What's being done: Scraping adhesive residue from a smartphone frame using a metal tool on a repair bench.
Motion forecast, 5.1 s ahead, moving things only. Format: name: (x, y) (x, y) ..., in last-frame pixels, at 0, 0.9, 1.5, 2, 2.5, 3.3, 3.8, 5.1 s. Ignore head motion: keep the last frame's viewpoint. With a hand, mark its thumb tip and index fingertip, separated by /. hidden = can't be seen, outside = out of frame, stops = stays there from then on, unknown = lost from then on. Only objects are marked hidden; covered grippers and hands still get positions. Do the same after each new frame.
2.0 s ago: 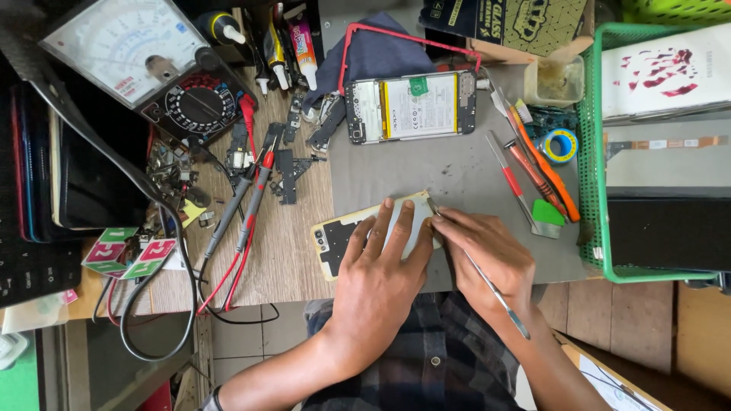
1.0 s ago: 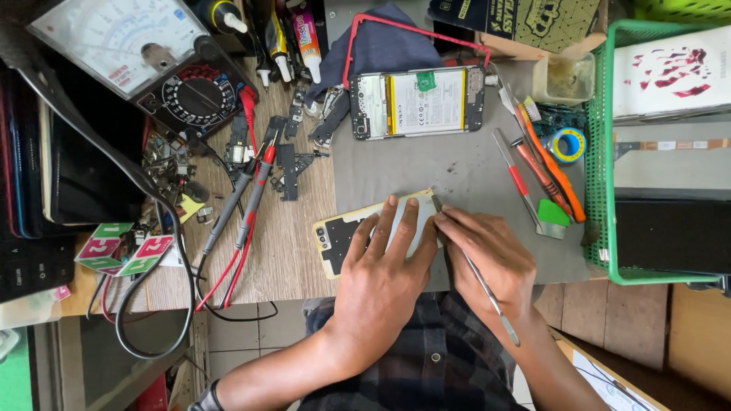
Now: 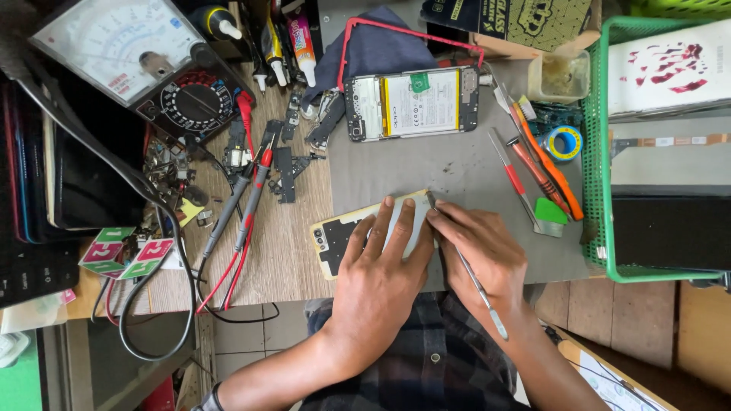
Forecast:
thin metal scraping tool: (467, 266) (543, 249) (478, 304) (475, 289) (473, 250) (462, 269) (458, 264) (517, 266)
left hand: (421, 246)/(427, 221) (432, 194)/(430, 189) (399, 164)/(398, 175) (429, 230)/(413, 200) (430, 246)/(397, 200) (412, 276)/(421, 238) (412, 288)/(414, 240) (429, 239)/(422, 213)
right hand: (438, 224)/(429, 216) (508, 213)/(503, 195) (448, 260)/(439, 259) (444, 279)/(449, 252) (443, 243)/(449, 219) (436, 254)/(433, 231) (436, 241)/(441, 238) (484, 215)/(485, 209)

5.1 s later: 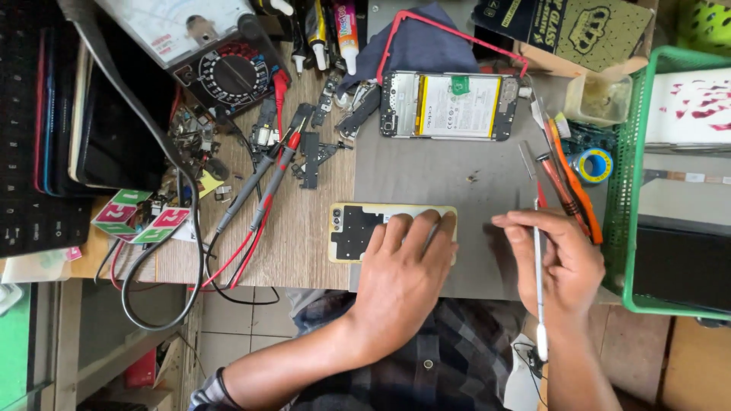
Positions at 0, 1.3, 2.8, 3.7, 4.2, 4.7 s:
thin metal scraping tool: (539, 280) (515, 293) (511, 284) (511, 281) (508, 276) (507, 276)
left hand: (452, 241)/(449, 215) (455, 258)/(453, 226) (439, 258)/(453, 230) stops
right hand: (511, 225)/(514, 220) (475, 247)/(479, 249) (470, 237)/(476, 242) (468, 238)/(473, 238) (468, 237)/(469, 233) (466, 235)/(470, 230)

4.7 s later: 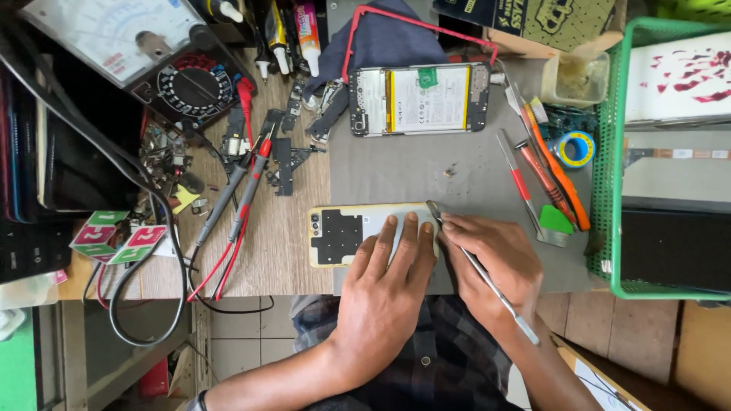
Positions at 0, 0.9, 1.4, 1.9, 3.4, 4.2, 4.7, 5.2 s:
pale phone back cover with black patch: (373, 234) (375, 235) (373, 233) (374, 232) (394, 208) stops
thin metal scraping tool: (482, 273) (493, 280) (536, 269) (516, 273) (489, 301) (490, 296) (497, 301) (487, 289)
left hand: (415, 259)/(428, 230) (415, 258)/(429, 229) (438, 264)/(428, 237) (437, 258)/(427, 241) (411, 241)/(400, 208) (437, 272)/(446, 239) stops
right hand: (440, 234)/(442, 228) (448, 242)/(449, 238) (493, 237)/(486, 225) (474, 252)/(466, 232) (462, 282)/(460, 255) (461, 263)/(462, 255) (473, 271)/(469, 263) (459, 257)/(457, 245)

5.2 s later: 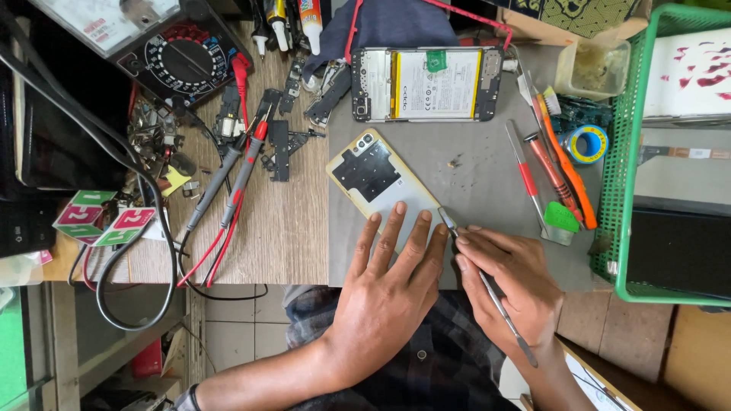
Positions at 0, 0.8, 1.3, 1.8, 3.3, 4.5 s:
thin metal scraping tool: (488, 287) (496, 296) (497, 293) (502, 299) (499, 296) (508, 297)
left hand: (439, 265)/(444, 229) (436, 261)/(446, 225) (437, 262)/(444, 228) (437, 262)/(446, 229) (442, 263)/(450, 228) (409, 280)/(421, 248)
right hand: (460, 253)/(459, 240) (471, 263)/(468, 251) (473, 260)/(468, 249) (476, 266)/(470, 253) (469, 262)/(467, 246) (476, 266)/(474, 252)

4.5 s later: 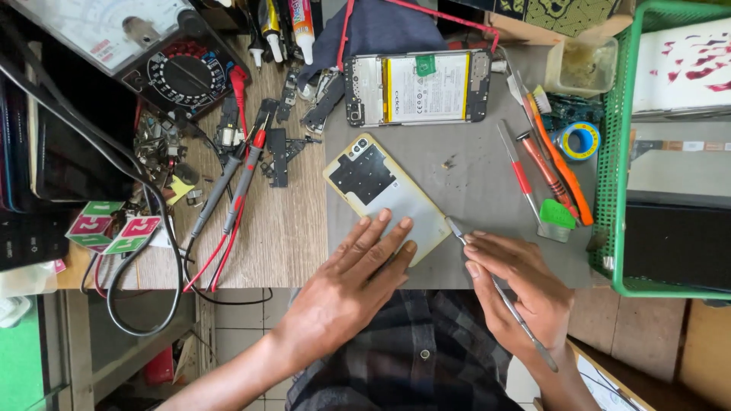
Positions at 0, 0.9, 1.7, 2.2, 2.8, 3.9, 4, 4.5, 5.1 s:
thin metal scraping tool: (501, 293) (499, 294) (497, 286) (494, 284) (505, 295) (486, 253) (488, 274) (484, 298) (472, 288)
left hand: (405, 279)/(414, 248) (435, 274)/(437, 235) (440, 268)/(442, 226) (440, 266)/(440, 226) (440, 250)/(433, 225) (438, 255)/(430, 208) (435, 254)/(424, 210) (426, 260)/(434, 232) (419, 251)/(431, 227)
right hand: (469, 264)/(466, 250) (469, 262)/(461, 252) (466, 259)/(458, 245) (464, 255)/(455, 240) (475, 272)/(466, 249) (474, 245)/(467, 207) (462, 254)/(453, 224) (458, 271)/(444, 247) (456, 265)/(438, 240)

